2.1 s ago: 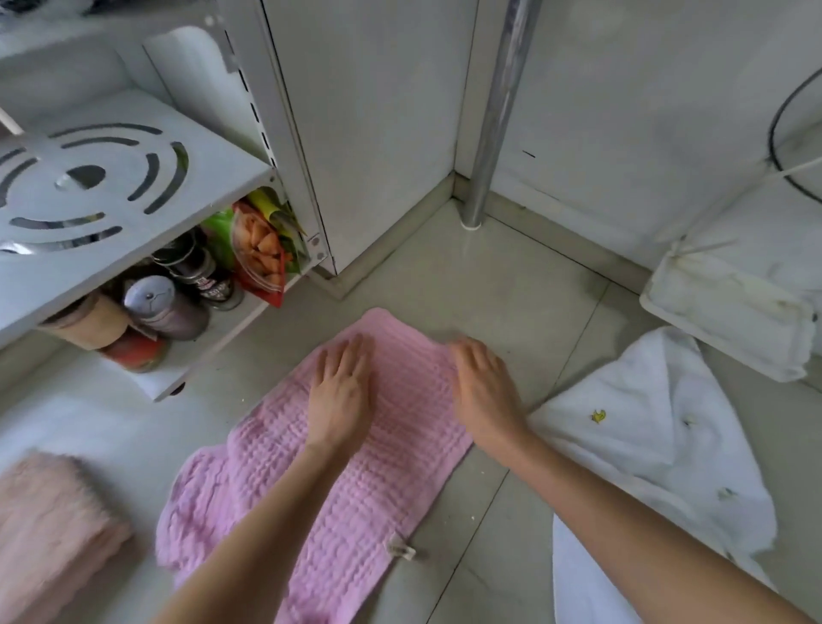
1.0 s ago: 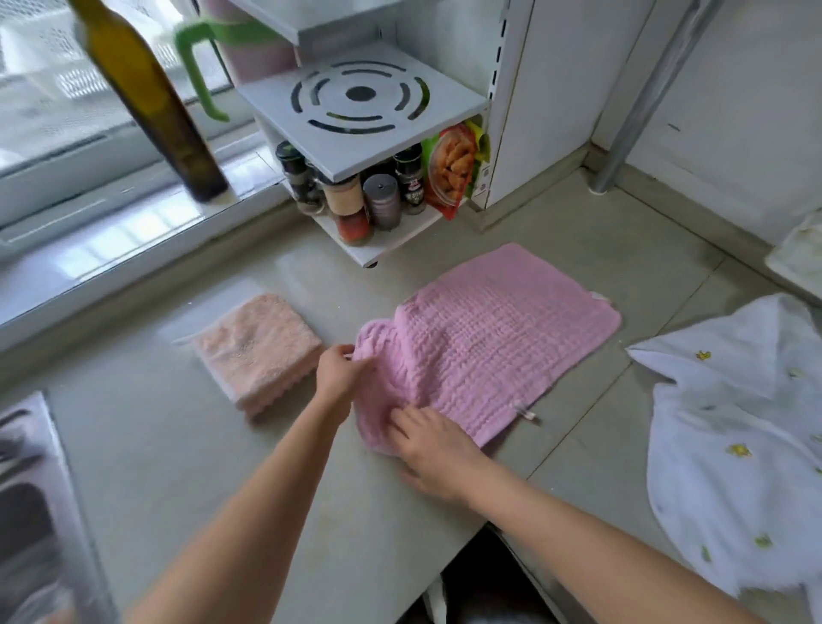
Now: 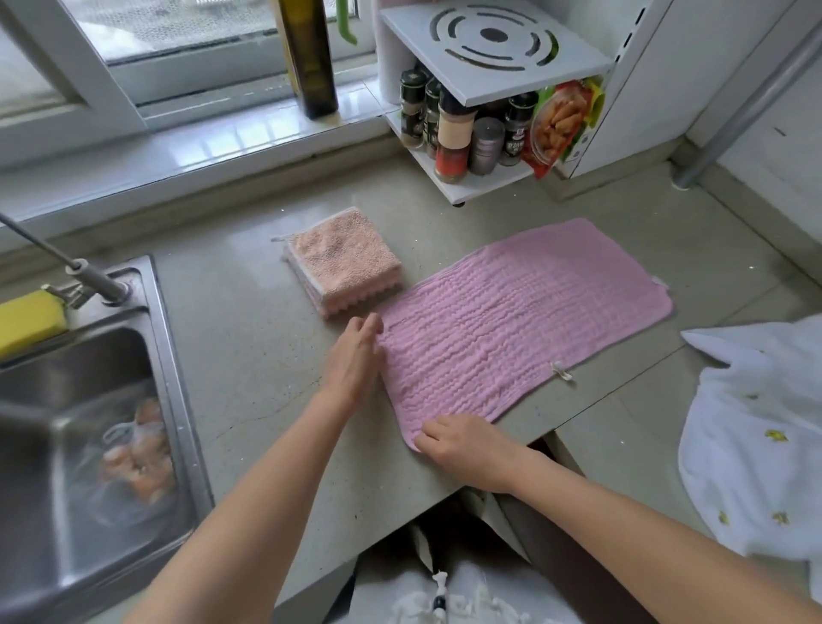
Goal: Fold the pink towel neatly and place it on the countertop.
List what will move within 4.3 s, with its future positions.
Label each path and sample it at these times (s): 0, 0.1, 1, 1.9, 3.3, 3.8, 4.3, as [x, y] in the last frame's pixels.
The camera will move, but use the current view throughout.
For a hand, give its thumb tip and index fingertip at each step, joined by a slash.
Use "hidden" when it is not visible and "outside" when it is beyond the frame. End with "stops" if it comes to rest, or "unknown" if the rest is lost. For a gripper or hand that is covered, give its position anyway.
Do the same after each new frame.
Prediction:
pink textured towel: [514, 319] [513, 318] [503, 325] [503, 325] [494, 333] [498, 339] [537, 331]
left hand: [380, 346]/[381, 332] [371, 342]/[377, 343] [421, 323]/[383, 298] [540, 301]/[510, 267] [338, 349]/[341, 358] [423, 290]/[415, 301] [543, 243]/[543, 250]
right hand: [455, 458]/[437, 452] [457, 461]/[441, 456] [514, 287]/[524, 256] [584, 273]/[591, 247] [412, 425]/[419, 444] [481, 369]/[515, 384] [612, 321]/[620, 335]

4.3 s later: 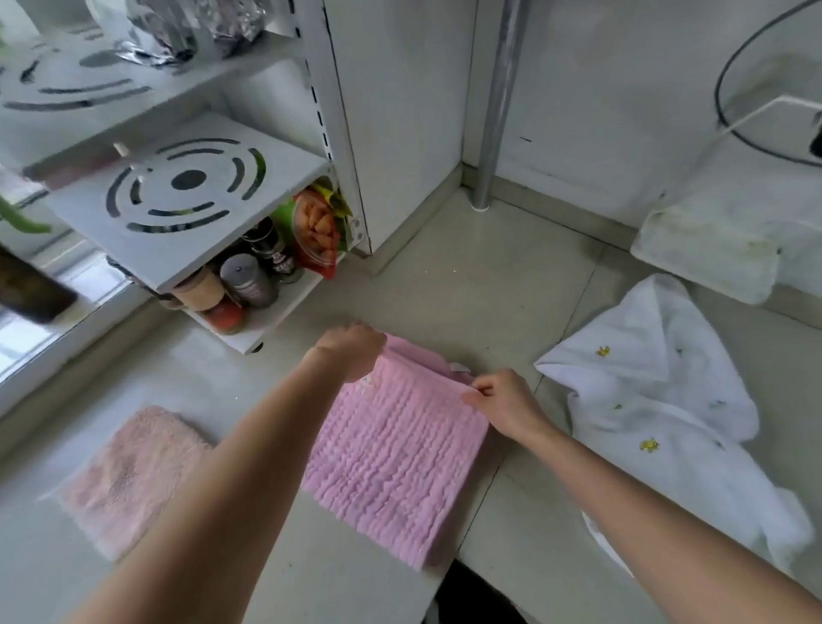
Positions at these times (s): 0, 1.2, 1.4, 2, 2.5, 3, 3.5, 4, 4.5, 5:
pink textured towel: [398, 444] [387, 427] [387, 427] [387, 427] [380, 425] [371, 453] [356, 520] [393, 479] [382, 473] [382, 473]
left hand: [366, 343]/[374, 345] [404, 360]/[391, 326] [357, 392]/[356, 351] [300, 509]/[342, 472] [321, 487]/[347, 457] [302, 481]/[318, 480] [306, 489]/[301, 488] [355, 412]/[346, 416] [346, 412]/[363, 393] [369, 437]/[362, 397]
right hand: [465, 396]/[476, 411] [430, 402]/[438, 364] [424, 403]/[436, 359] [404, 555]/[409, 505] [430, 574]/[407, 522] [437, 543]/[427, 566] [459, 503]/[454, 522] [461, 449]/[468, 452] [422, 463]/[423, 433] [438, 461]/[452, 413]

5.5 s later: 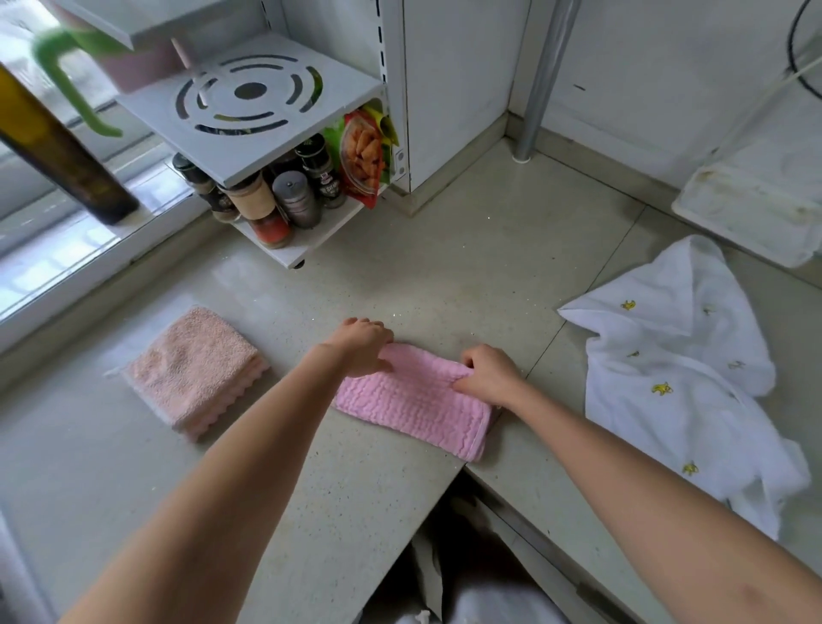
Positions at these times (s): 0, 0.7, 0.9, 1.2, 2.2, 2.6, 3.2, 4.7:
pink textured towel: [414, 396] [393, 375] [395, 369] [362, 373] [281, 378] [317, 357] [296, 364] [193, 351]
left hand: [398, 362]/[391, 340] [375, 346]/[369, 347] [382, 361]/[388, 339] [348, 353]/[363, 338] [274, 361]/[284, 336] [290, 330]/[308, 333] [276, 358]/[284, 364] [96, 348]/[70, 343]
right hand: [453, 385]/[467, 380] [433, 347]/[439, 346] [392, 321]/[404, 321] [378, 332]/[386, 323] [339, 364]/[335, 354] [324, 282]/[341, 297] [323, 338]/[291, 313] [187, 353]/[184, 336]

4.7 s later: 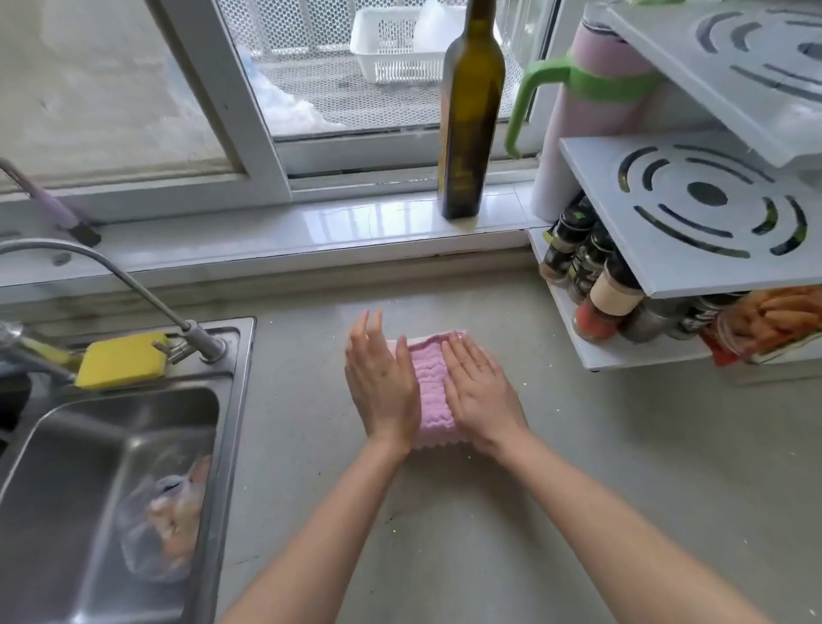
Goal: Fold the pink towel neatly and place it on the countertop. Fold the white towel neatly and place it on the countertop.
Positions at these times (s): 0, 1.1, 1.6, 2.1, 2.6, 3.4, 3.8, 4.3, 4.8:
left hand: [400, 336]/[381, 313] outside outside outside outside outside outside outside outside
right hand: [444, 378]/[442, 352] outside outside outside unknown

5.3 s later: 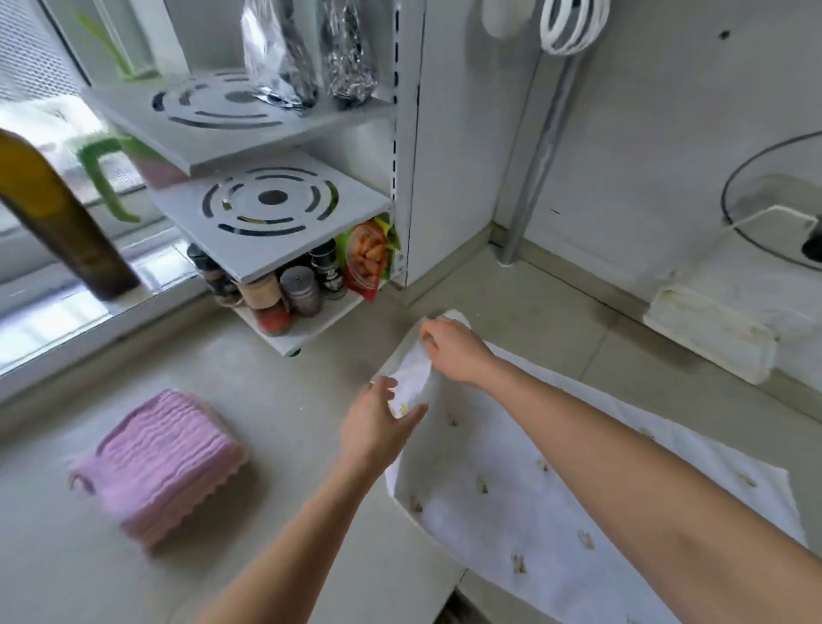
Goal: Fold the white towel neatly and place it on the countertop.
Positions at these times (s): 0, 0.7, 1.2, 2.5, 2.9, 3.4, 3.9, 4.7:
white towel with yellow motifs: [552, 489] [483, 446] [472, 470] [664, 528] [629, 526] [646, 538] [630, 535] [643, 517]
left hand: [424, 403]/[396, 383] [351, 398]/[350, 390] [321, 376]/[316, 395] outside [752, 559]/[747, 542] [721, 504]/[727, 475] [717, 509]/[727, 480] outside/[721, 586]
right hand: [434, 338]/[424, 339] [414, 327]/[400, 329] [375, 289]/[382, 296] outside/[809, 468] [787, 534]/[796, 517] [768, 517]/[748, 503] [789, 483]/[789, 486] outside

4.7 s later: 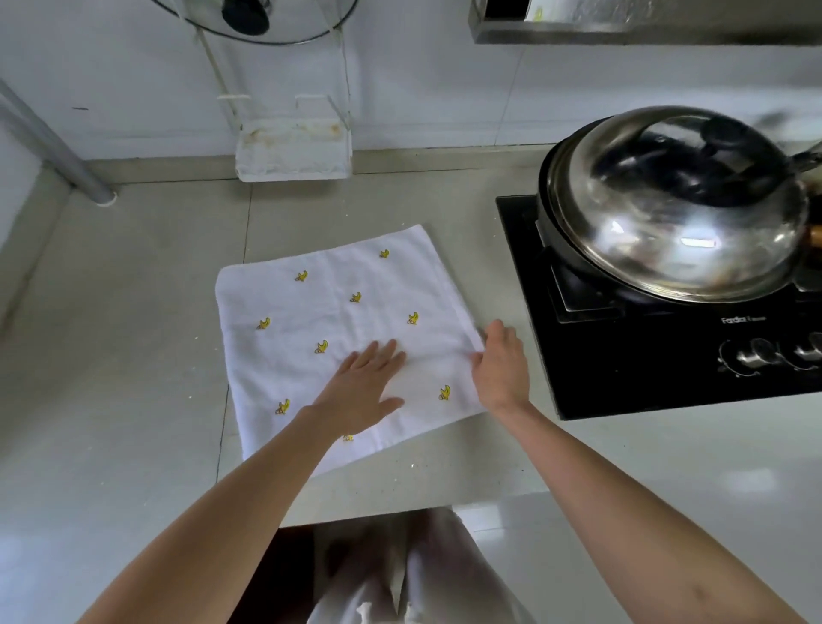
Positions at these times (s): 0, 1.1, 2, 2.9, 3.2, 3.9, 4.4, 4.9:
white towel with yellow motifs: [349, 341] [363, 360] [326, 357] [188, 429] [242, 414] [273, 404] [273, 412] [278, 421]
left hand: [401, 393]/[402, 348] [235, 407]/[235, 436] [242, 435]/[202, 410] [29, 483]/[8, 495] [234, 457]/[224, 447] [336, 488]/[320, 470] [263, 425]/[222, 400] [217, 458]/[191, 446]
right hand: [489, 355]/[488, 343] [222, 271]/[237, 260] [195, 300]/[183, 270] [112, 306]/[90, 320] [231, 288]/[212, 299] [353, 310]/[334, 322] [240, 384]/[212, 364] [236, 317]/[187, 322]

